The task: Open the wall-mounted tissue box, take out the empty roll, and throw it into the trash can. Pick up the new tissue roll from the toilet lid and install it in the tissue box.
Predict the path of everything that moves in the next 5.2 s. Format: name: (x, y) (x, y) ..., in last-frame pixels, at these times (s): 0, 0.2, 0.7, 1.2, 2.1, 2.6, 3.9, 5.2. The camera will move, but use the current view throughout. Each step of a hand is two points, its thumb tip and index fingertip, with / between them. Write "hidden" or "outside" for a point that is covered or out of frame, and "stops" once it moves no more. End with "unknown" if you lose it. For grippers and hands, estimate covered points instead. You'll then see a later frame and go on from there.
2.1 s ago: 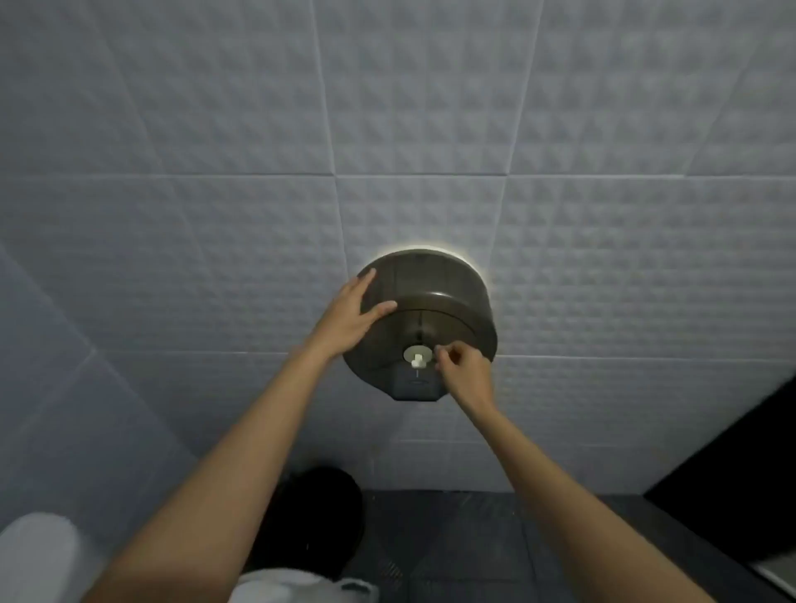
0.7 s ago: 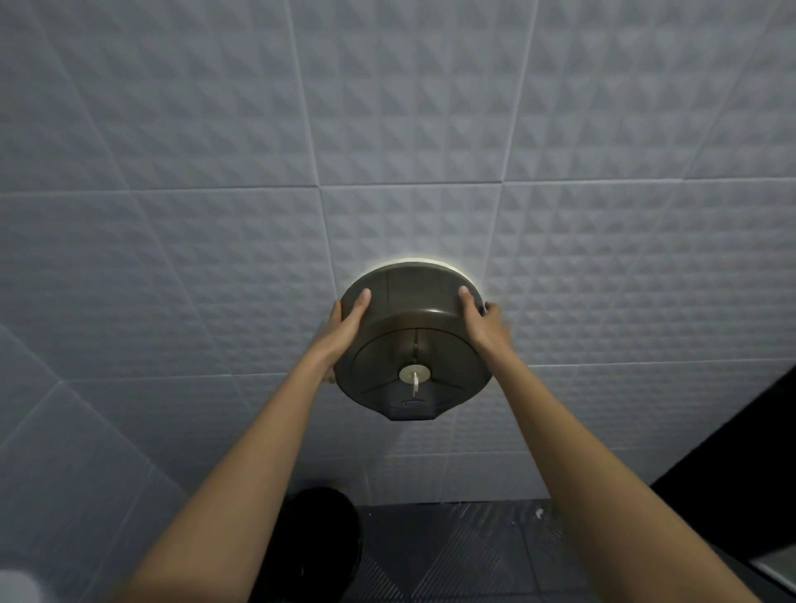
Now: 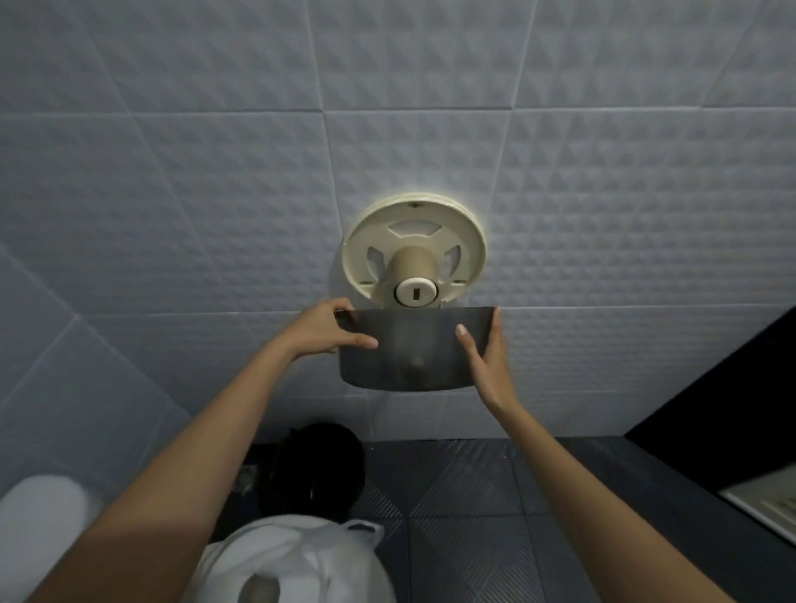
smoky gray dispenser cover: (417, 349) (418, 376) (414, 387) (412, 387) stops
empty cardboard core: (414, 267) (414, 267) (414, 267) (414, 267) (411, 265) (420, 299) (329, 496) (324, 489)
thin white plastic bag: (317, 559) (317, 559) (317, 559) (317, 559) (317, 559) (317, 559) (317, 559) (254, 602)
left hand: (379, 342)/(358, 326) (380, 394)/(357, 374) (383, 444)/(360, 422) (378, 443)/(362, 429) (381, 439)/(366, 410) (347, 439)/(348, 416) (263, 548)/(253, 528) (288, 577)/(287, 561)
right hand: (459, 328)/(497, 307) (465, 349)/(495, 330) (471, 409)/(486, 364) (463, 415)/(481, 379) (389, 281)/(428, 255) (400, 310)/(440, 292) (326, 479)/(345, 485) (323, 550)/(329, 522)

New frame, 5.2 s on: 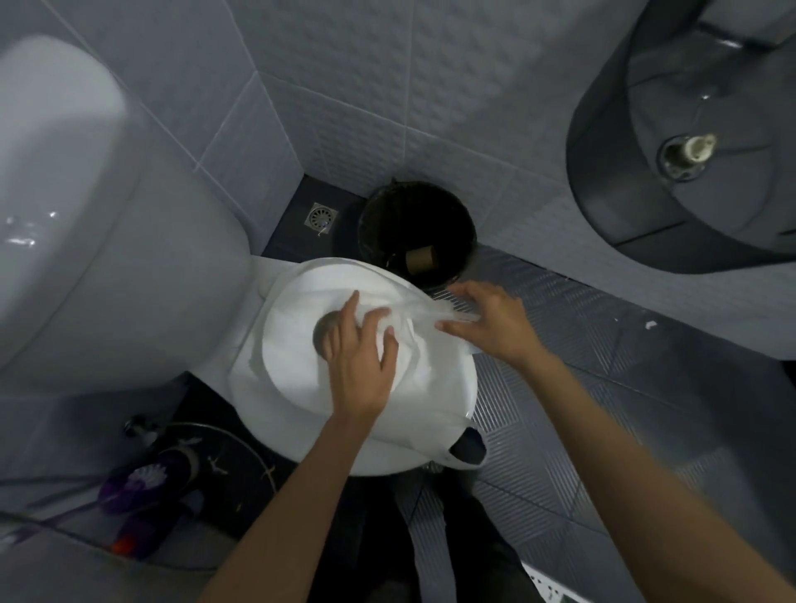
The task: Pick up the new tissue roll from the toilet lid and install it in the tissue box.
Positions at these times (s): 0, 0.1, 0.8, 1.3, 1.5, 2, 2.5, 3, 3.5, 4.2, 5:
large white tissue roll: (326, 336) (326, 336) (333, 332) (347, 335) (348, 329) (348, 327) (346, 319) (349, 320) (363, 334) (425, 356) (456, 351)
thin white plastic bag: (417, 373) (428, 379) (403, 353) (312, 352) (297, 345) (313, 360) (305, 364) (310, 353) (322, 359) (354, 339) (348, 328)
left hand: (386, 333)/(386, 315) (404, 355)/(414, 346) (393, 363)/(358, 313) (328, 426)/(300, 360) (314, 407)/(285, 351) (358, 414)/(280, 388) (259, 420)/(251, 372) (274, 313)/(248, 304) (273, 296)/(281, 307) (301, 297)/(301, 295) (358, 337)/(360, 306)
right hand: (436, 323)/(446, 295) (449, 316)/(451, 312) (415, 278)/(410, 261) (359, 280)/(373, 251) (357, 272)/(373, 254) (383, 293)/(396, 277) (382, 281)/(383, 274) (351, 334)/(406, 314) (362, 329)/(413, 307) (430, 344)/(478, 310) (466, 340)/(519, 317)

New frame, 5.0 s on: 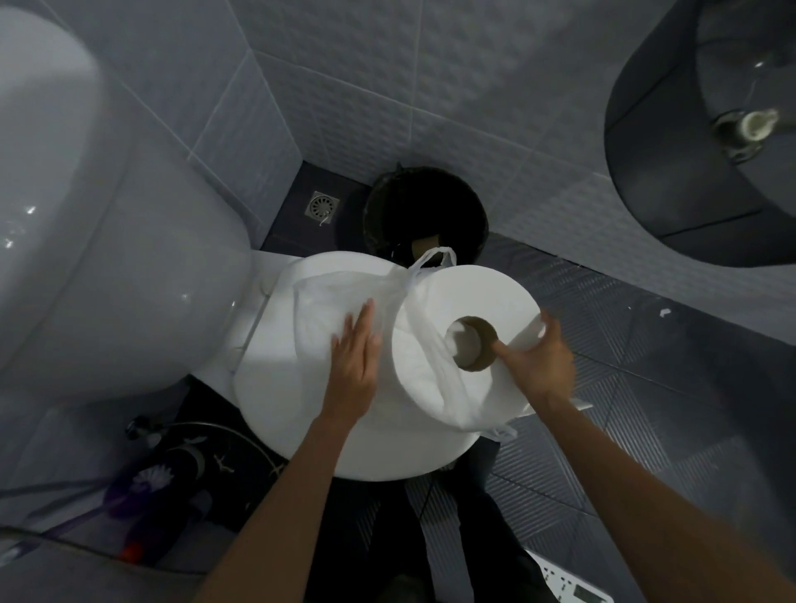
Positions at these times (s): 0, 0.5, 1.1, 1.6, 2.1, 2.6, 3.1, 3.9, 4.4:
large white tissue roll: (469, 346) (539, 359) (572, 400) outside hidden hidden hidden hidden hidden
thin white plastic bag: (361, 329) (381, 352) (364, 382) (364, 382) (364, 382) hidden hidden hidden hidden
left hand: (372, 338)/(372, 304) (366, 375)/(342, 330) (504, 366)/(477, 317) unknown
right hand: (487, 339)/(542, 312) (566, 359)/(623, 339) (640, 428)/(719, 396) unknown

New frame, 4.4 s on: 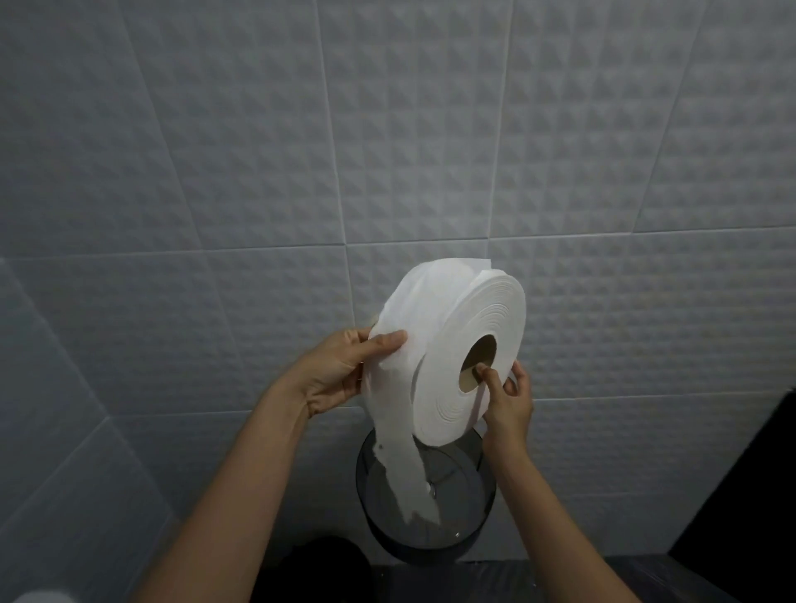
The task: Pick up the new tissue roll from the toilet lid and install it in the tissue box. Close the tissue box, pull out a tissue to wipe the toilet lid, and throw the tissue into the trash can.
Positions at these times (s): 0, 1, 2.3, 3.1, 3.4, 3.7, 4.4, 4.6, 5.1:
large white tissue roll: (454, 352) (444, 345) (422, 382) (420, 370) stops
left hand: (404, 340)/(415, 348) (425, 386)/(358, 362) (395, 399)/(375, 387) (393, 395)/(380, 388) (411, 416)/(400, 407) (406, 467)/(387, 444) (392, 537)/(392, 545) (392, 506)/(393, 509) (408, 464)/(409, 472)
right hand: (475, 368)/(502, 357) (463, 371)/(501, 374) (441, 386)/(480, 361) (452, 362)/(473, 342) (454, 430)/(477, 405) (445, 543)/(451, 503) (446, 540)/(455, 508) (437, 569)/(457, 483) (435, 543)/(448, 472)

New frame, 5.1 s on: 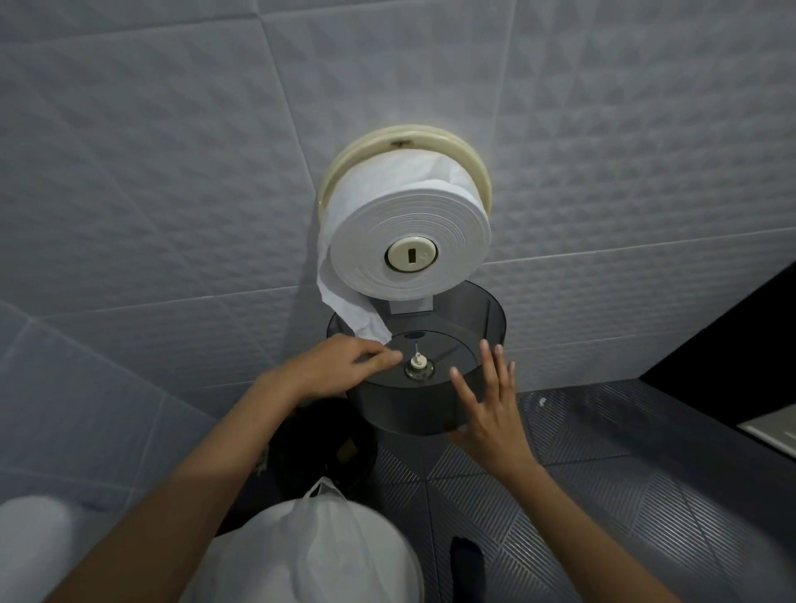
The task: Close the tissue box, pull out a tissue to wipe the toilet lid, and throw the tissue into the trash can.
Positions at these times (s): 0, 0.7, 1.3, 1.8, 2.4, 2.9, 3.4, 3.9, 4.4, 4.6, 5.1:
smoky gray dispenser cover: (418, 361) (424, 358) (423, 357) (420, 358) (418, 359) (419, 359) (418, 360) (418, 359) (416, 346) (412, 297) (413, 258)
left hand: (400, 356)/(401, 359) (363, 338)/(373, 312) (395, 350)/(388, 327) (376, 354)/(376, 312) (425, 334)/(407, 315) (443, 342)/(423, 319) (446, 343)/(420, 322) (430, 341)/(416, 318) (391, 384)/(344, 309) (395, 356)/(343, 285) (380, 283)/(336, 230)
right hand: (435, 423)/(450, 358) (435, 418)/(448, 359) (437, 418)/(448, 356) (434, 419)/(443, 356) (434, 418)/(445, 354) (434, 416)/(447, 352) (437, 415)/(444, 359) (439, 419)/(453, 349) (444, 392)/(453, 294) (443, 346)/(465, 242) (440, 277)/(471, 203)

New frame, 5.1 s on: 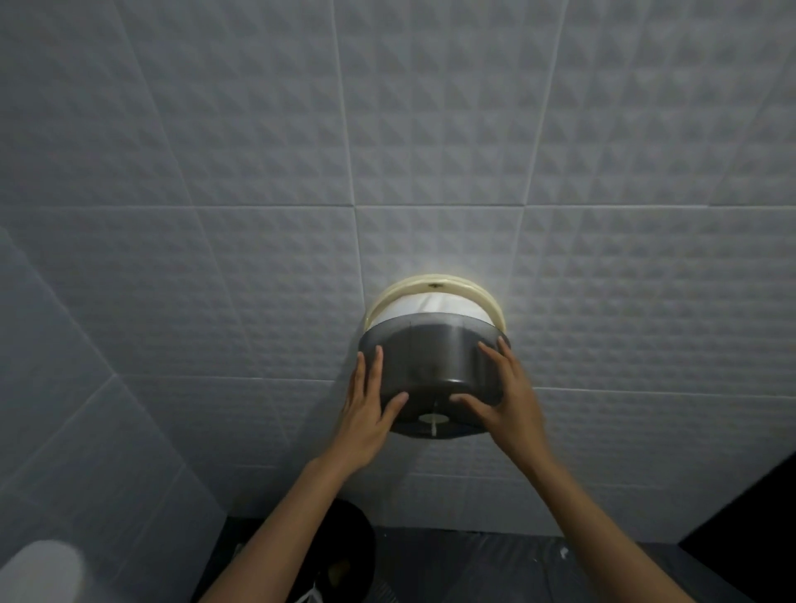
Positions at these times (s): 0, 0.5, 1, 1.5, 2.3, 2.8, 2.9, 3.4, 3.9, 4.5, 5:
smoky gray dispenser cover: (434, 374) (436, 357) stops
large white tissue roll: (433, 305) hidden hidden hidden hidden hidden hidden hidden (446, 451) (449, 473) (436, 489)
left hand: (405, 392)/(377, 345) (404, 345)/(384, 313) (403, 335)/(384, 304) (403, 334)/(384, 304) (401, 334)/(383, 304) (378, 369)/(356, 342) (379, 378)/(355, 354) (377, 388)/(361, 366) (377, 393)/(362, 371) (440, 453)/(436, 443) (417, 475)/(418, 474)
right hand: (453, 395)/(482, 340) (457, 346)/(480, 310) (463, 350)/(493, 318) (431, 389)/(436, 384) (436, 390)/(431, 390) (462, 433)/(471, 423) (460, 439)/(467, 425) (445, 433)/(444, 431) (447, 465)/(446, 466) (464, 514)/(466, 516) (476, 500)/(472, 497)

